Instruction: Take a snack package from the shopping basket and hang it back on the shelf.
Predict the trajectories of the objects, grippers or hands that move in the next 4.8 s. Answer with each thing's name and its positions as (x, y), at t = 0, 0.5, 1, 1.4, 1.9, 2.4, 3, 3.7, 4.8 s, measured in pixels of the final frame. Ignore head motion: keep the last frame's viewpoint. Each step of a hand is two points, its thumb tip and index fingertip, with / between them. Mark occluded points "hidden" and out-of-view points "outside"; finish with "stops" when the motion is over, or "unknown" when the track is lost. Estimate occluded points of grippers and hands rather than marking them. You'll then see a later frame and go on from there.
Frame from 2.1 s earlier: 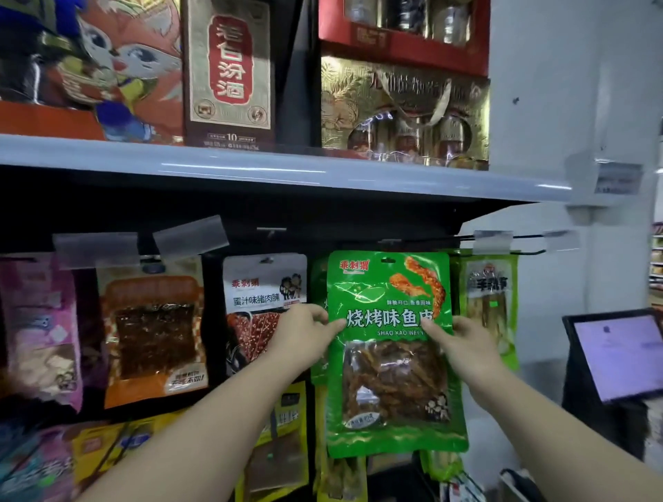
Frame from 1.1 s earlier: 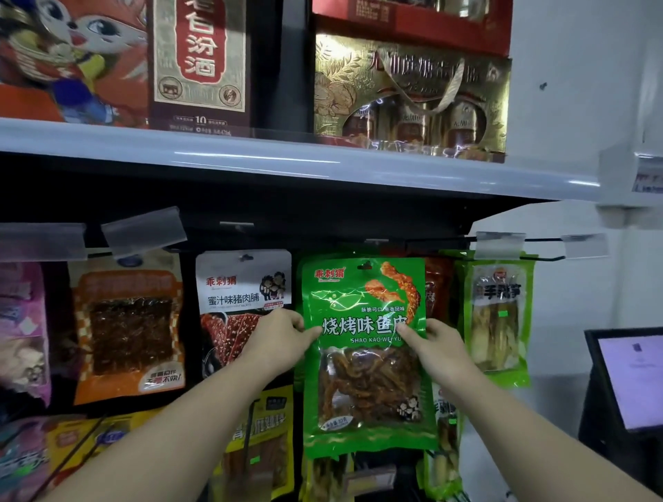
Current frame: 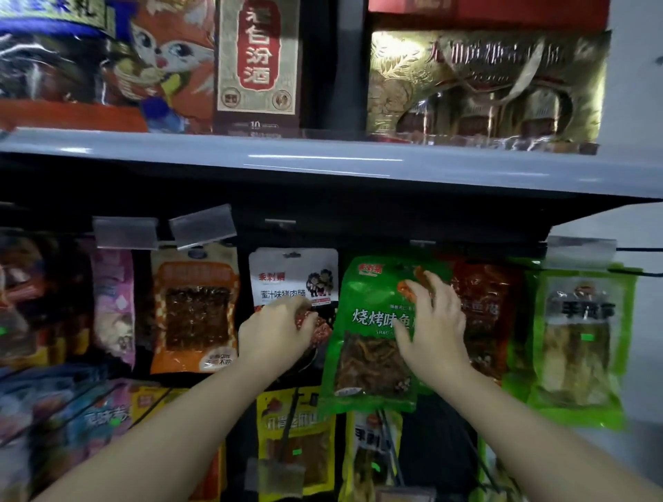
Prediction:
green fish skin snack bag: (379, 336) (405, 335) (405, 335) (405, 335) (405, 335) (405, 335) (391, 333) (387, 328) (374, 322)
left hand: (316, 307)/(312, 301) (278, 297)/(263, 262) (273, 321)/(266, 328) (273, 307)/(263, 319) (259, 311)/(256, 310) (252, 346)/(251, 333) (325, 364)/(307, 361) (347, 327)/(337, 325) (332, 351)/(322, 343)
right hand: (394, 316)/(408, 279) (304, 313)/(308, 279) (309, 313)/(334, 309) (314, 303)/(327, 307) (308, 322)/(331, 308) (294, 371)/(297, 362) (415, 360)/(443, 357) (404, 343)/(424, 324) (428, 361)/(436, 348)

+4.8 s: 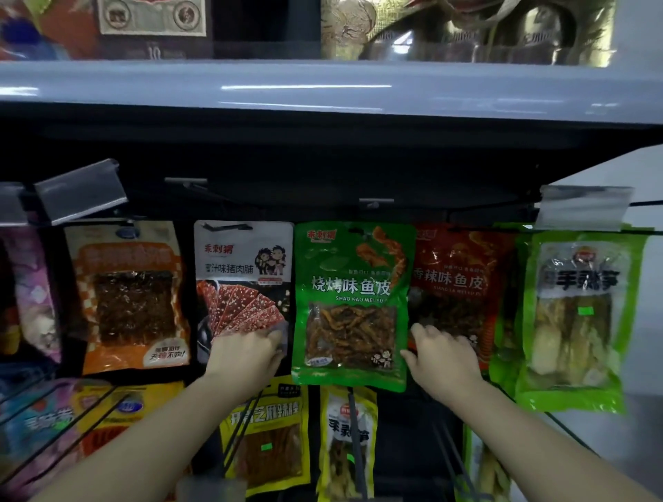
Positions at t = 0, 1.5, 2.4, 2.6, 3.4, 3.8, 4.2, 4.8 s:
orange dried tofu snack bag: (131, 296) (131, 296) (142, 293) (153, 290) (137, 294) stops
left hand: (289, 341)/(280, 331) (165, 316)/(166, 315) (103, 292)/(92, 313) (107, 292)/(116, 298) (37, 333)/(23, 347) outside outside outside
right hand: (403, 347)/(413, 331) (269, 361)/(276, 346) (174, 290)/(167, 310) (184, 289)/(183, 303) (157, 308)/(173, 316) (136, 350)/(152, 336) (104, 374)/(129, 354) outside

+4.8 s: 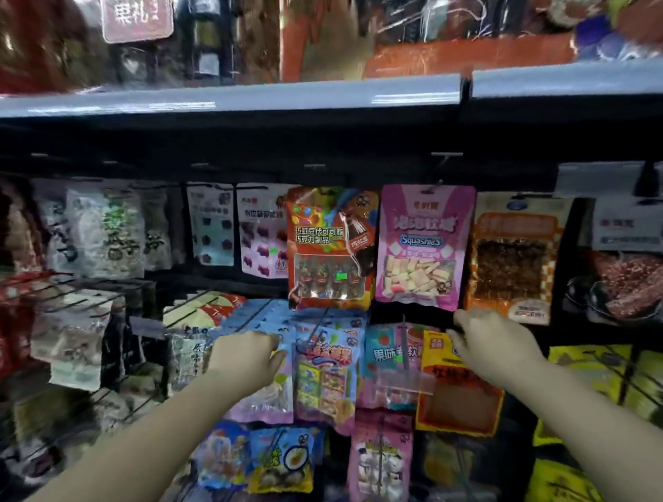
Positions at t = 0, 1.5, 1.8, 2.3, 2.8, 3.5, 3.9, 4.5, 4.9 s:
left hand: (285, 343)/(270, 343) (321, 256)/(307, 233) (293, 256)/(288, 230) (244, 252)/(239, 238) (251, 238)/(247, 239) (251, 240)/(243, 234) (235, 256)/(228, 242) (186, 360)/(178, 351) (201, 386)/(199, 380)
right hand: (445, 324)/(454, 322) (354, 245)/(369, 232) (360, 263)/(369, 242) (300, 249)/(307, 246) (294, 236)/(300, 241) (294, 244)/(305, 235) (280, 255)/(287, 247) (281, 371)/(295, 382) (284, 396)/(294, 386)

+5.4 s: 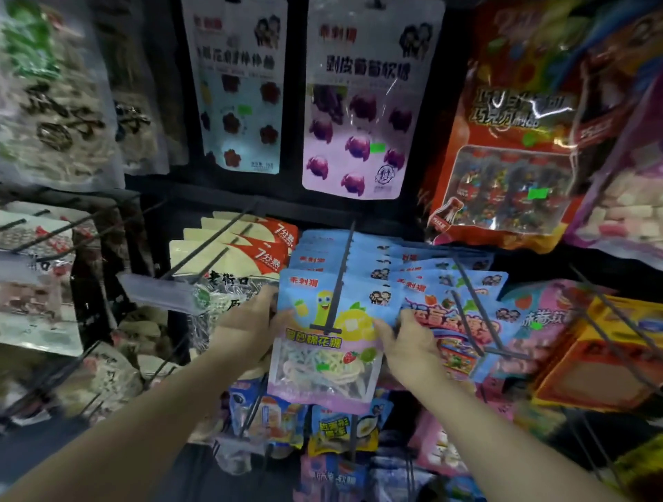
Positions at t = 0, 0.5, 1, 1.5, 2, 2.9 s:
blue and pink marshmallow bag: (334, 340) (337, 327) (337, 327) (347, 338) stops
left hand: (292, 302)/(279, 298) (300, 285)/(284, 283) (303, 327)/(280, 308) (360, 365)/(362, 350) (365, 389)/(382, 344) (374, 383)/(389, 338)
right hand: (374, 317)/(393, 324) (380, 296)/(396, 309) (382, 333)/(389, 334) (468, 374)/(472, 359) (478, 350)/(489, 358) (484, 350)/(497, 358)

